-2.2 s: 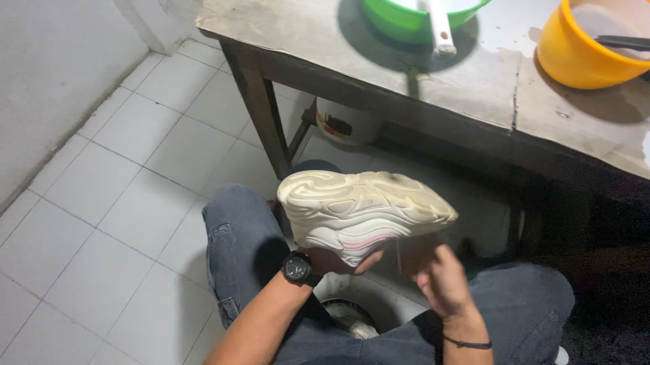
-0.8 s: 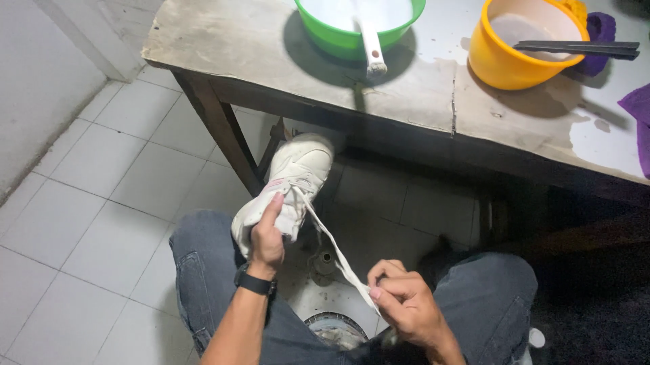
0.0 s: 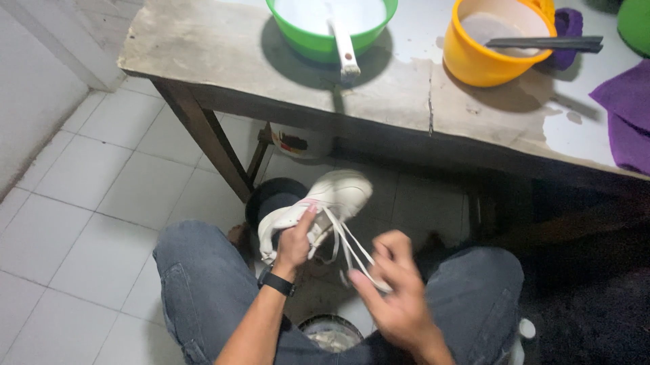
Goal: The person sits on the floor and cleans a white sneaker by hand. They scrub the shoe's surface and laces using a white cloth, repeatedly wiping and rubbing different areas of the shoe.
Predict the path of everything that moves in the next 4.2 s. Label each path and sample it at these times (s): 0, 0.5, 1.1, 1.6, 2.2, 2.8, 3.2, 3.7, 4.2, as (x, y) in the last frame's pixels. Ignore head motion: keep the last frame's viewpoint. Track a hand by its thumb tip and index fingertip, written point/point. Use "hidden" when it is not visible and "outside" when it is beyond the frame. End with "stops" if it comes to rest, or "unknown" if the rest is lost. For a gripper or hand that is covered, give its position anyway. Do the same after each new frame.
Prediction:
white sneaker with pink stripe: (315, 211) (300, 211) (303, 212) (321, 223) (326, 222) (319, 209) (311, 202) (332, 214) (364, 235)
white shoelace: (350, 248) (358, 266) (362, 249) (361, 261) (368, 265) (364, 251) (383, 261) (372, 241) (405, 237)
left hand: (313, 209)/(318, 213) (310, 217)/(316, 222) (310, 220)/(312, 207) (338, 232)/(332, 250) (340, 230)/(327, 257) (305, 211)/(311, 203) (317, 213)/(312, 205) (333, 227)/(330, 219) (363, 250)/(367, 238)
right hand: (356, 276)/(380, 287) (398, 259)/(408, 265) (381, 244)/(384, 267) (412, 222)/(414, 250) (372, 238)/(383, 262) (367, 250)/(388, 274) (392, 245)/(390, 262) (357, 230)/(375, 251) (389, 216)/(401, 226)

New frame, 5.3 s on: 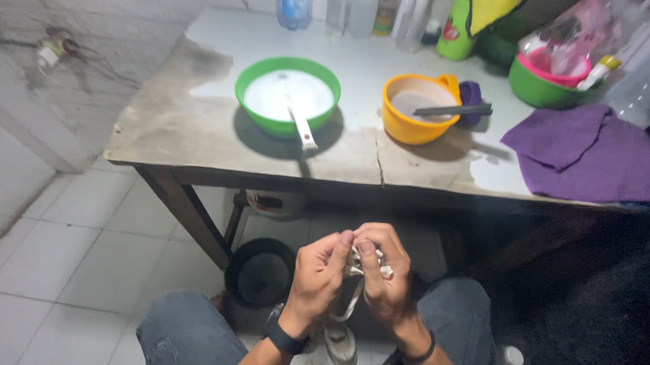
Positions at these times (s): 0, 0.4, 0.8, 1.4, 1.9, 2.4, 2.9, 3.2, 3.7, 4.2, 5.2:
white shoelace: (362, 268) (351, 264) (323, 282) (312, 56) (258, 68) hidden hidden hidden hidden hidden hidden
white sneaker with pink stripe: hidden hidden hidden hidden hidden (307, 199) (318, 210) (251, 291) outside (236, 361) (231, 258)
white shoelace: hidden hidden hidden hidden hidden (298, 219) (298, 219) (300, 248) (232, 332) (266, 324) (254, 277)
left hand: (351, 237)/(344, 268) (353, 262)/(358, 258) (304, 267)/(318, 260) (172, 105)/(195, 107) (174, 153)/(195, 164) (296, 243)/(298, 245) (272, 259)/(274, 272) (266, 285)/(267, 293) (278, 310)/(277, 297) (289, 310)/(289, 303) (267, 273)/(269, 267)
right hand: (367, 242)/(358, 245) (353, 223)/(332, 237) (316, 215)/(287, 234) (295, 49)/(310, 54) (308, 55)/(334, 71) (328, 223)/(325, 224) (321, 231)/(323, 233) (311, 292)/(323, 291) outside (305, 323)/(302, 310) (281, 296)/(293, 296)

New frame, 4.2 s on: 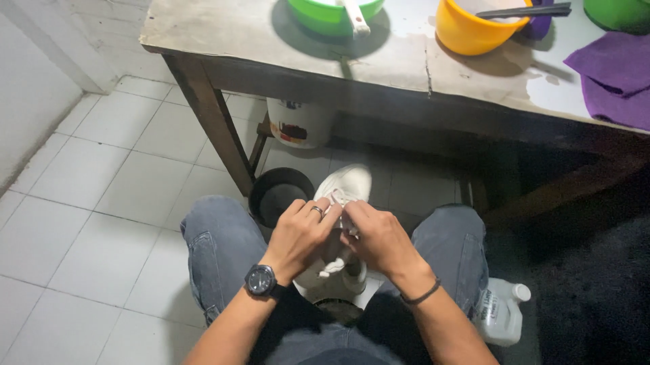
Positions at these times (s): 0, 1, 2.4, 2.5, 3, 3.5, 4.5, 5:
white sneaker with pink stripe: (340, 208) (314, 126) (320, 156) (318, 154) (339, 160) (327, 161) (332, 165) (340, 150)
white shoelace: (340, 205) (322, 164) (351, 96) (348, 118) (352, 158) (331, 173) (341, 158) (343, 168)
left hand: (335, 219)/(336, 213) (312, 185)/(314, 180) (314, 201)/(317, 202) (310, 199)/(315, 200) (316, 217)/(323, 204) (326, 203)/(332, 214) (319, 213)/(315, 195) (325, 195)/(327, 186)
right hand: (347, 235)/(347, 222) (326, 208)/(337, 210) (371, 222)/(378, 241) (371, 225)/(372, 247) (340, 194)/(342, 194) (338, 202)/(344, 215) (333, 205)/(341, 195) (337, 204)/(340, 207)

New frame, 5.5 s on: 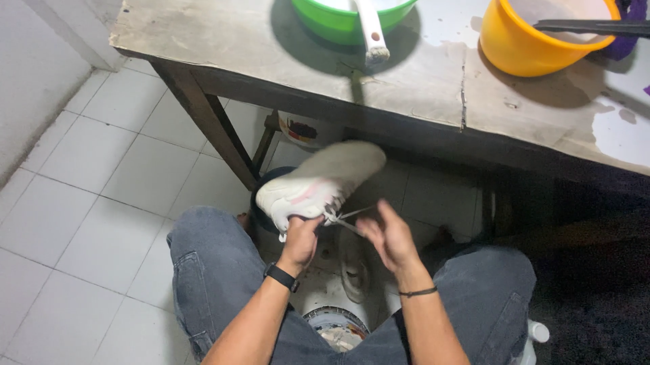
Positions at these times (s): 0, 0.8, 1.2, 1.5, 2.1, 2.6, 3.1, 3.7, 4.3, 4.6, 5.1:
white sneaker with pink stripe: (320, 187) (321, 191) (325, 189) (336, 190) (315, 187) (304, 180) (331, 199) (331, 208) (336, 205) (339, 204) (352, 212)
white shoelace: (341, 216) (334, 211) (338, 216) (342, 213) (334, 226) (344, 218) (339, 223) (344, 234) (341, 229) (342, 236) (344, 235)
left hand: (324, 210)/(319, 195) (332, 226)/(326, 196) (331, 226)/(330, 206) (330, 222)/(328, 198) (324, 221)/(320, 204) (305, 208)/(294, 194) (330, 227)/(329, 211) (332, 231)/(332, 240) (333, 225)/(337, 228) (326, 226)/(331, 218) (334, 227)/(336, 225)
right hand: (380, 201)/(374, 205) (334, 220)/(341, 221) (343, 220)/(343, 221) (346, 231)/(350, 239) (345, 228)/(349, 260) (408, 203)/(390, 212) (336, 224)/(339, 219) (348, 234)/(347, 230) (338, 232)/(347, 229) (343, 234)/(350, 240) (360, 240)/(372, 258)

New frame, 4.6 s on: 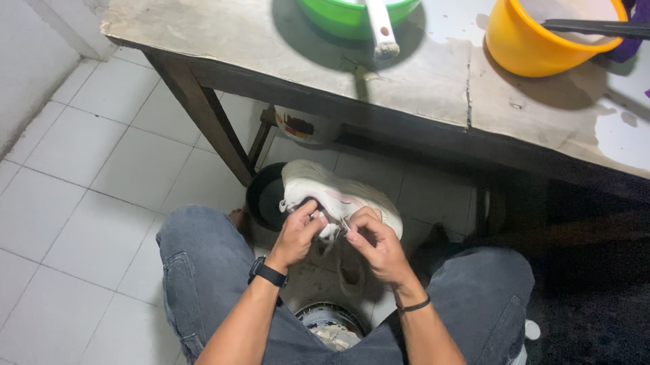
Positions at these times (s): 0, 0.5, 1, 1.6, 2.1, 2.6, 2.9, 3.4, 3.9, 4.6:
white sneaker with pink stripe: (337, 201) (350, 209) (338, 201) (337, 198) (333, 191) (328, 190) (330, 194) (334, 194) (325, 192) (310, 175)
white shoelace: (341, 233) (343, 233) (352, 238) (350, 223) (342, 252) (342, 211) (346, 212) (352, 219) (349, 222) (346, 203)
left hand: (324, 223)/(328, 214) (332, 224)/(334, 221) (321, 229)/(325, 212) (324, 231)/(322, 231) (322, 223)/(311, 193) (330, 226)/(326, 203) (336, 227)/(334, 203) (333, 225)/(330, 202) (324, 221)/(321, 204) (303, 199)/(295, 178)
right hand: (342, 232)/(349, 237) (360, 238)/(371, 257) (372, 251)/(375, 279) (351, 222)/(350, 260) (362, 227)/(352, 234) (344, 219)/(352, 214) (351, 218)/(350, 222) (354, 233)/(359, 242) (362, 235)/(365, 254) (448, 201)/(420, 211)

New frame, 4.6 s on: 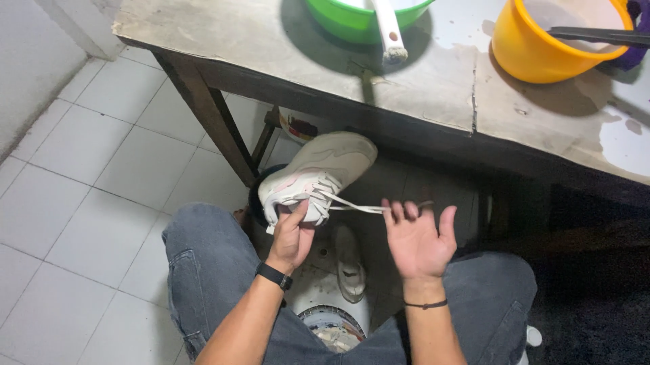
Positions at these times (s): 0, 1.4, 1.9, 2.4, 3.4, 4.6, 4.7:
white sneaker with pink stripe: (315, 177) (333, 200) (334, 204) (335, 201) (340, 205) (336, 202) (336, 200)
white shoelace: (350, 206) (347, 220) (347, 228) (352, 236) (353, 225) (341, 229) (344, 233)
left hand: (307, 201)/(299, 181) (324, 215)/(325, 204) (326, 220)/(329, 210) (322, 224)/(329, 216) (349, 238)/(345, 206) (337, 202)/(331, 197) (332, 202)/(328, 199)
right hand: (452, 205)/(424, 215) (339, 236)/(356, 250) (342, 229)/(346, 247) (344, 243)/(356, 280) (356, 219)/(359, 219) (335, 242)/(350, 245) (337, 249)/(354, 258)

